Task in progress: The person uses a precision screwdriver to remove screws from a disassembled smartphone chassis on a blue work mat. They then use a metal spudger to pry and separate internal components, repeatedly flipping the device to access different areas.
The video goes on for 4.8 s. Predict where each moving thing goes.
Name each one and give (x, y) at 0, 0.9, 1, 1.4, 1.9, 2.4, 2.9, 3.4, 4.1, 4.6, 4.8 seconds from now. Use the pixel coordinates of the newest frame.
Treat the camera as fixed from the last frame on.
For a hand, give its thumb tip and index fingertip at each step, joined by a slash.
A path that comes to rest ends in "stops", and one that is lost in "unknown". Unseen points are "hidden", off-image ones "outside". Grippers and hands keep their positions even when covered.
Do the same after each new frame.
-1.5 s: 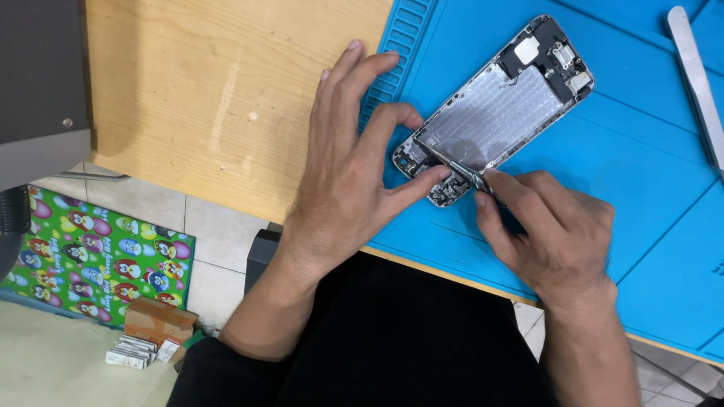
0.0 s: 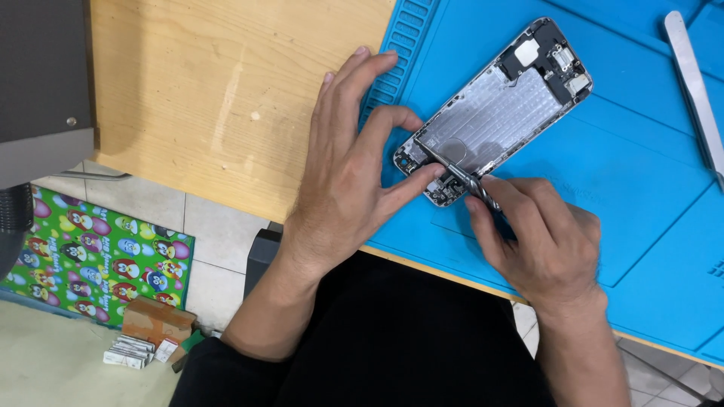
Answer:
silver smartphone chassis: (493, 113) (493, 113) (493, 113) (502, 154) (664, 132) (647, 136) (631, 143) (597, 156) (597, 158) (596, 161) (622, 153)
metal precision screwdriver: (474, 187) (624, 191) (668, 271) stops
left hand: (444, 164)/(416, 130) (450, 171)/(422, 127) (474, 201)/(437, 110) (468, 207)/(515, 122) (691, 131)/outside (671, 134)/outside (648, 141)/(690, 88) (618, 140)/(643, 112) (624, 145)/(661, 101) (624, 146)/(703, 49) (633, 157)/(716, 17)
right hand: (474, 193)/(492, 186) (622, 195)/(645, 188) (616, 200)/(651, 184) (497, 219)/(521, 111) (606, 174)/outside (607, 172)/outside (621, 173)/outside (599, 182)/(676, 109) (592, 180)/(663, 105) (589, 186)/(642, 116) (602, 183)/(684, 102)

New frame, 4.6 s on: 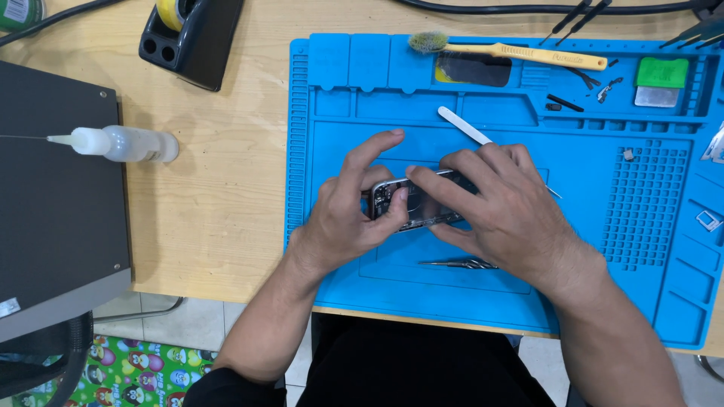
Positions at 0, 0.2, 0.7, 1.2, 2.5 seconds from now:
silver smartphone chassis: (432, 201) (439, 193) (489, 152) (468, 161) (451, 214)
left hand: (409, 192)/(397, 138) (407, 198)/(377, 130) (430, 212)/(421, 156) (423, 205)/(404, 144) (420, 207)/(427, 149)
right hand: (430, 219)/(416, 172) (433, 215)/(427, 160) (459, 201)/(523, 103) (456, 191)/(472, 119) (460, 212)/(441, 186)

